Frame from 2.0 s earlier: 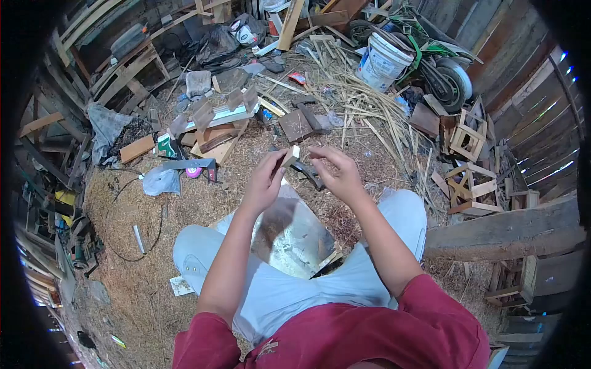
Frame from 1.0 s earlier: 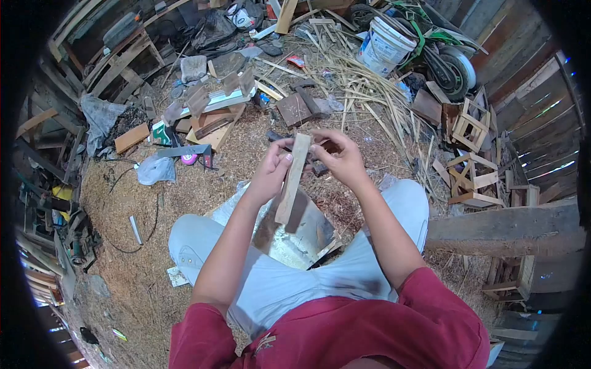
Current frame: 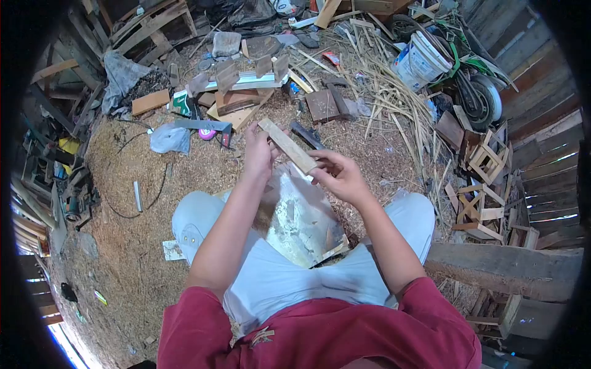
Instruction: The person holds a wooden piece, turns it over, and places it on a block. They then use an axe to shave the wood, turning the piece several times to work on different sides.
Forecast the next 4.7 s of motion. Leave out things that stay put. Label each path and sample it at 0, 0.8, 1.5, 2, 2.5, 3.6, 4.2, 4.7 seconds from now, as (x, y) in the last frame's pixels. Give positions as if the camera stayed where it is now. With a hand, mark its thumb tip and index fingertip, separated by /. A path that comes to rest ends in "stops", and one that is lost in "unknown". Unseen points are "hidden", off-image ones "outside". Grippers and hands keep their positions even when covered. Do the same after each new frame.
short wooden slat: (287, 146) (321, 132) (310, 137) (298, 141) (279, 164) (243, 178) (288, 126) (307, 119)
low wooden stool with white top: (297, 220) (297, 220) (297, 220) (297, 220) (297, 220) (249, 235) (261, 208) (274, 175)
left hand: (266, 131)/(262, 122) (277, 121)/(283, 128) (282, 123)/(280, 116) (274, 123)/(271, 125) (244, 124)/(245, 131) (158, 189)/(180, 185) (243, 160)/(244, 165) (260, 150)/(255, 152)
right hand: (311, 174)/(308, 153) (360, 132)/(359, 140) (330, 157)/(333, 137) (312, 162)/(316, 145) (296, 175)/(297, 159) (262, 189)/(261, 174) (292, 141)/(300, 133) (305, 134)/(314, 129)

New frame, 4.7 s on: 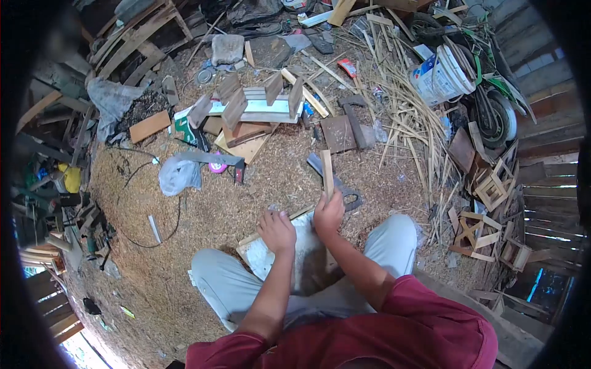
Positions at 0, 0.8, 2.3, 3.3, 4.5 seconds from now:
short wooden slat: (328, 175) (326, 179) (323, 104) (384, 97) (456, 111)
long yellowish wooden slat: (307, 93) (307, 93) (307, 93) (342, 92) (371, 122)
low wooden stool with white top: (300, 254) (297, 236) (289, 239) (289, 241) (296, 244)
left hand: (282, 213)/(276, 210) (285, 214)/(281, 219) (315, 183)/(312, 191) (315, 183)/(312, 195) (318, 184)/(314, 197)
right hand: (325, 194)/(335, 187) (324, 196)/(332, 193) (328, 113)/(332, 111) (369, 103)/(377, 103) (444, 97)/(440, 96)

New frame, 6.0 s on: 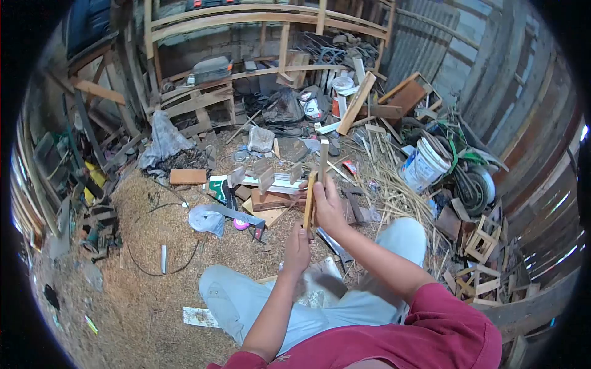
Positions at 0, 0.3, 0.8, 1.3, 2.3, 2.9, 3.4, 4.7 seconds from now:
short wooden slat: (323, 168) (315, 188) (318, 214) (317, 224) (324, 229) (325, 240) (338, 229) (346, 220)
long yellowish wooden slat: (309, 201) (298, 206) (306, 205) (311, 206) (319, 214) (320, 229) (320, 229) (327, 213)
left hand: (303, 228)/(309, 230) (293, 231)/(297, 227) (300, 230)/(305, 225) (309, 229)/(311, 225) (313, 232)/(317, 231) (315, 232)/(322, 236) (301, 232)/(315, 233) (309, 237)/(314, 235)
right hand: (315, 184)/(312, 175) (297, 198)/(302, 181) (307, 214)/(312, 202) (313, 219)/(317, 206) (324, 199)/(327, 182) (329, 198)/(334, 189) (349, 188)/(352, 187) (353, 180)/(356, 173)

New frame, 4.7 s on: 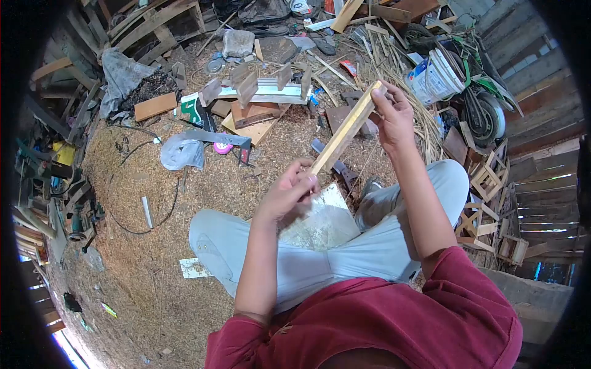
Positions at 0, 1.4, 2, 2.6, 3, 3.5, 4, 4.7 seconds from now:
short wooden slat: (351, 134) (292, 139) stops
long yellowish wooden slat: (337, 138) (270, 124) (282, 169) (267, 127) (328, 56) (345, 28) outside (285, 31)
left hand: (313, 175)/(318, 168) (274, 169)/(263, 155) (272, 192)/(270, 174) (250, 166)/(250, 149) (292, 70)/(312, 56) (321, 23)/(339, 13) outside outside
right hand: (375, 92)/(377, 82) (341, 102)/(342, 98) (309, 153)/(300, 136) (293, 122)/(296, 101) (345, 69)/(352, 56) (347, 46)/(355, 33) (338, 38)/(332, 44) (335, 42)/(330, 52)

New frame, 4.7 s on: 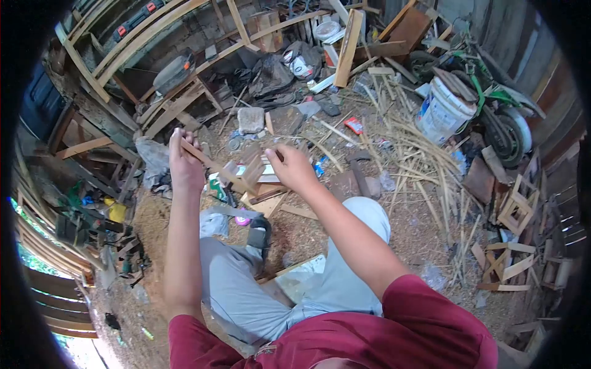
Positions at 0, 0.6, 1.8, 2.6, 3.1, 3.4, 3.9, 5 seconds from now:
long yellowish wooden slat: (217, 167) hidden (268, 179) (339, 151) (347, 157) (341, 159) (343, 167) (337, 163)
axe with dark handle: (359, 173) (359, 173) (359, 173) (358, 167) (367, 166) (374, 167) (424, 164) (357, 166)
left hand: (172, 127)/(185, 131) (258, 101)/(264, 112) (261, 154)/(269, 160) (330, 143)/(331, 147) (333, 145)/(333, 137) (327, 143)/(327, 136) (340, 160)/(337, 151) (322, 148)/(327, 165)
right hand: (267, 153)/(274, 156) (347, 140)/(350, 142) (397, 177)/(395, 179) (359, 187)/(366, 178) (368, 178)/(375, 176) (378, 185)/(378, 177) (431, 189)/(434, 171) (358, 171)/(360, 173)

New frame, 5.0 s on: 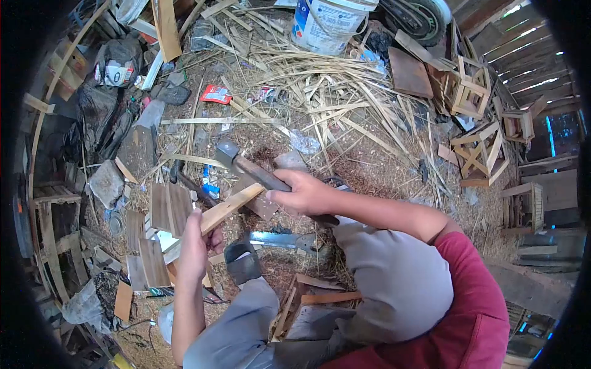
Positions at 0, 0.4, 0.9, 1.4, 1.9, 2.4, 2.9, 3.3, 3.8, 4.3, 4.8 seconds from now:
long yellowish wooden slat: (228, 208) (237, 143) (332, 79) (344, 71) (344, 70) (343, 71) (344, 70) (343, 71) (339, 81) (211, 240) (261, 224)
axe with dark handle: (259, 173) (314, 137) (337, 141) stops
small pale wooden slat: hidden hidden hidden (362, 48) (362, 48) (363, 45) (411, 37) (441, 40) (409, 74) (359, 120) (331, 131)
thin wood strip: hidden hidden hidden (365, 41) (365, 41) (368, 39) (397, 42) (425, 58) hidden hidden hidden
left hand: (189, 208)/(218, 221) (216, 179)/(225, 173) (321, 109)/(321, 110) (339, 100)/(337, 100) (338, 98)/(336, 99) (337, 99)/(335, 99) (336, 99)/(335, 98) (335, 99)/(332, 93) (323, 107)/(327, 106) (192, 277)/(203, 273) (237, 256)/(243, 257)
right hand: (269, 197)/(271, 190) (322, 155)/(328, 143) (365, 95)/(367, 92) (367, 59)/(373, 53) (369, 58)/(371, 54) (372, 52)/(372, 48) (401, 34)/(405, 36) (433, 36)/(432, 35) (413, 82)/(408, 80) (379, 114)/(374, 108) (343, 158)/(345, 145)

